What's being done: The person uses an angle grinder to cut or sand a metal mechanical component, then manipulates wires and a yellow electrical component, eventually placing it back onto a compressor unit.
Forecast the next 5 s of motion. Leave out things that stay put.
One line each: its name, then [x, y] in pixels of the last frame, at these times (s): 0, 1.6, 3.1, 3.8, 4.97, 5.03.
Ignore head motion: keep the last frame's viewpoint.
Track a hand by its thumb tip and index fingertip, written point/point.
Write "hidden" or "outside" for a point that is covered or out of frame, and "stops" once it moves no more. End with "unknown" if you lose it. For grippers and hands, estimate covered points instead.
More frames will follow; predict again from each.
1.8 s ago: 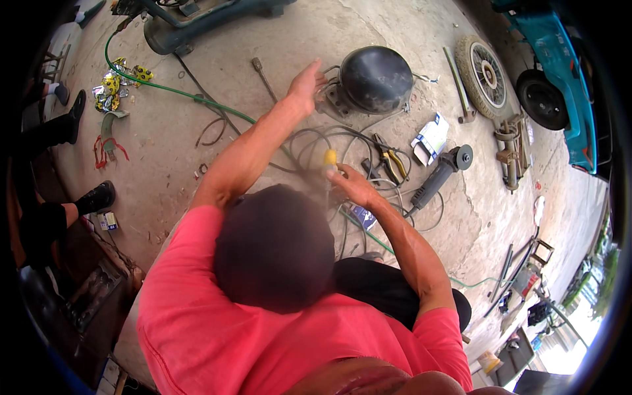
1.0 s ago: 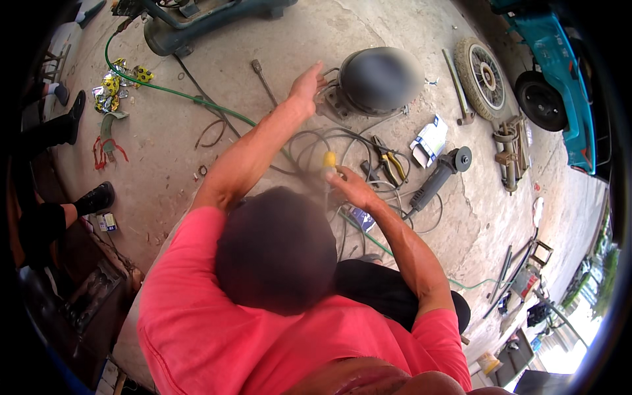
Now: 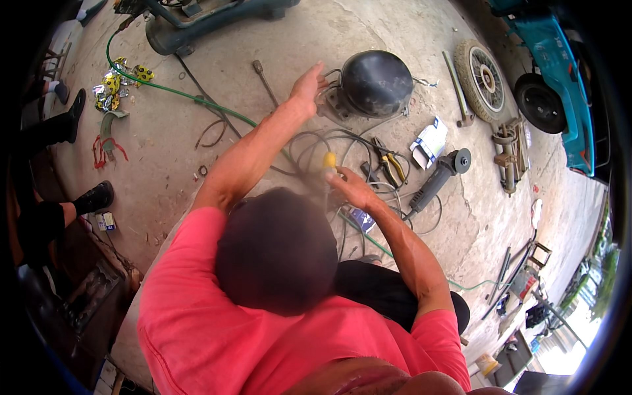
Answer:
left hand: [319, 61]/[325, 77] [315, 52]/[311, 66] unknown

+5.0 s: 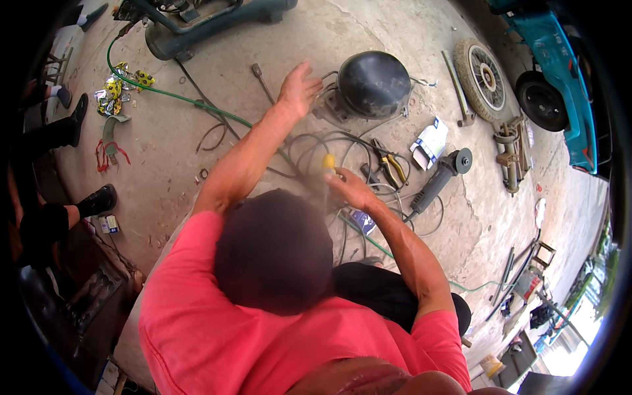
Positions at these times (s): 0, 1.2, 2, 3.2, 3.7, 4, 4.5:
yellow electrical socket with cord: [329, 166] [344, 155] stops
right hand: [326, 176]/[332, 172] [351, 140]/[365, 130] [359, 71]/[371, 50] stops

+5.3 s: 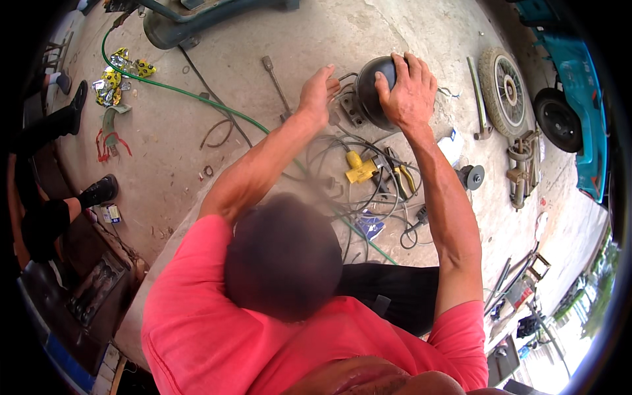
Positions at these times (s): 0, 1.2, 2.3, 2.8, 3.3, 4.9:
left hand: [329, 65]/[331, 74] [288, 65]/[317, 68] [294, 71]/[303, 63] [309, 82]/[309, 66] [320, 85]/[320, 72] [338, 77]/[343, 81]

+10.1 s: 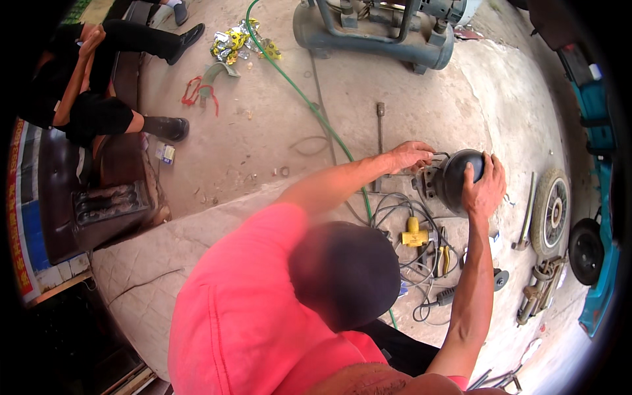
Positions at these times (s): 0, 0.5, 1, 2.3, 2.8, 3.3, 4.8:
left hand: [429, 155]/[434, 152] [428, 156]/[432, 154] [427, 156]/[430, 155] [428, 159]/[431, 150] [427, 154]/[431, 153] [430, 148]/[430, 152] [392, 179]/[392, 180]

